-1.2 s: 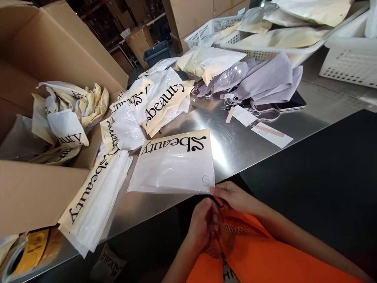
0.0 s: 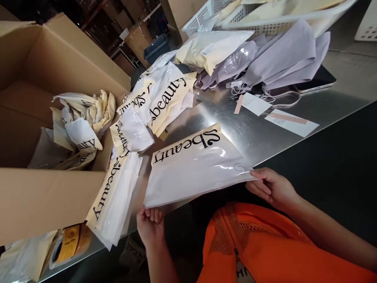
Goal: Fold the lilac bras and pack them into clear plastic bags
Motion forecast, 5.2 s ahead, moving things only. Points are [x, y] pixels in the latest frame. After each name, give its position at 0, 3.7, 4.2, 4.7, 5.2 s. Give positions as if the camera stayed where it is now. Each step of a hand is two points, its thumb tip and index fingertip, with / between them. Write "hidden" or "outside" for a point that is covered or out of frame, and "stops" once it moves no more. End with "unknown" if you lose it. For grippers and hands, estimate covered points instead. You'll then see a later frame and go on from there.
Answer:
cream and clear zip bag: [168, 98] [165, 111] [185, 143] [183, 149] [195, 161]
left hand: [142, 201]/[143, 215] [132, 109]/[139, 113] [180, 137]/[178, 130] [212, 166]/[210, 159] [239, 182]/[251, 199]

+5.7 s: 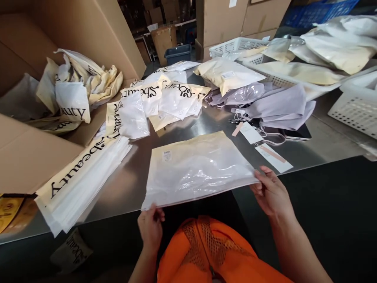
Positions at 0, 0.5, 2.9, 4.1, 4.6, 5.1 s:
cream and clear zip bag: [197, 169] [190, 171] [180, 164] stops
left hand: [156, 199]/[160, 210] [181, 200]/[187, 195] [180, 216]/[183, 196] [96, 180]/[100, 182] unknown
right hand: [254, 171]/[260, 169] [231, 173]/[244, 163] [203, 182]/[197, 168] [301, 133]/[278, 130] [288, 124]/[270, 128] unknown

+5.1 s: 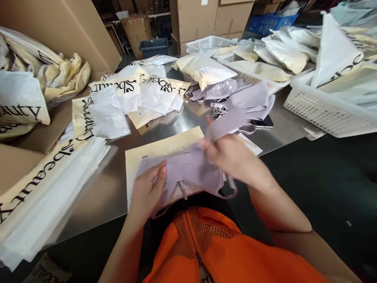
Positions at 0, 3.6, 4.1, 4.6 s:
cream and clear zip bag: [165, 160] [179, 159] [188, 155] [176, 153]
lilac bra: [186, 171] [199, 180] [192, 172] [184, 164]
left hand: [164, 169]/[167, 163] [179, 197]/[185, 176] [150, 191]/[157, 170] [167, 188]/[162, 169]

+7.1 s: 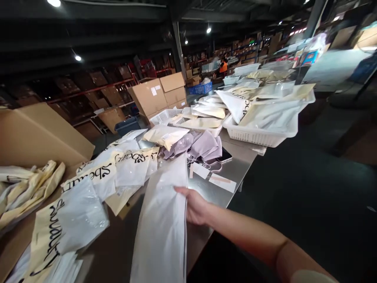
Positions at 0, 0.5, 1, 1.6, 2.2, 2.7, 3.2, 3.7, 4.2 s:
cream and clear zip bag: [162, 220] [241, 77] hidden hidden hidden hidden hidden hidden hidden
cream and clear zip bag: [70, 222] [70, 222] [70, 222] [63, 220] [16, 252] outside outside [155, 281] [166, 276]
right hand: [172, 187]/[162, 200] [203, 98]/[203, 100] [183, 205]/[182, 203] [182, 200]/[182, 198] [182, 200]/[182, 200] [182, 201]/[182, 199] [173, 197]/[171, 198] [170, 194]/[176, 202] [185, 241]/[193, 257]

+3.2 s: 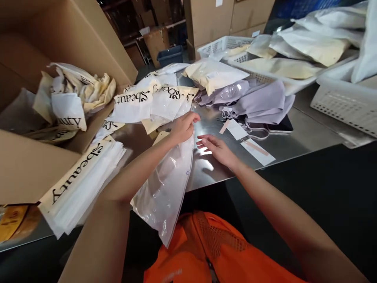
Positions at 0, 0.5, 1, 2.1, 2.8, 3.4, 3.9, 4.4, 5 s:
cream and clear zip bag: [164, 181] [169, 181] [177, 183] [180, 176] [186, 174] [189, 174] [188, 188] [183, 175] [179, 183]
left hand: [188, 125]/[198, 122] [203, 131]/[195, 137] [207, 128]/[200, 134] [193, 182]/[193, 189] [196, 180]/[193, 186] [194, 174]/[192, 177] [216, 144]/[217, 145] [187, 120]/[186, 121] [184, 174]/[173, 182]
right hand: [201, 139]/[197, 140] [200, 135]/[201, 145] [199, 174]/[201, 187] [195, 170]/[198, 178] [196, 173]/[197, 181] [202, 166]/[200, 177] [203, 173]/[202, 184] [188, 233]/[198, 249] [181, 201]/[189, 205]

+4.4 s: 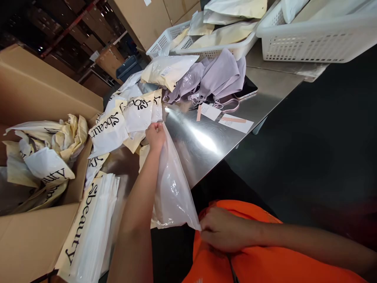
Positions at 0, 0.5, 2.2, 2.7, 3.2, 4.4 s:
cream and clear zip bag: [168, 181] [164, 190] hidden hidden hidden hidden
left hand: [160, 124]/[160, 126] [175, 177]/[167, 190] unknown
right hand: [201, 232]/[214, 243] [180, 205]/[192, 204] [164, 157]/[171, 147] [185, 165]/[190, 142] [177, 146]/[171, 148] [181, 222]/[165, 221]

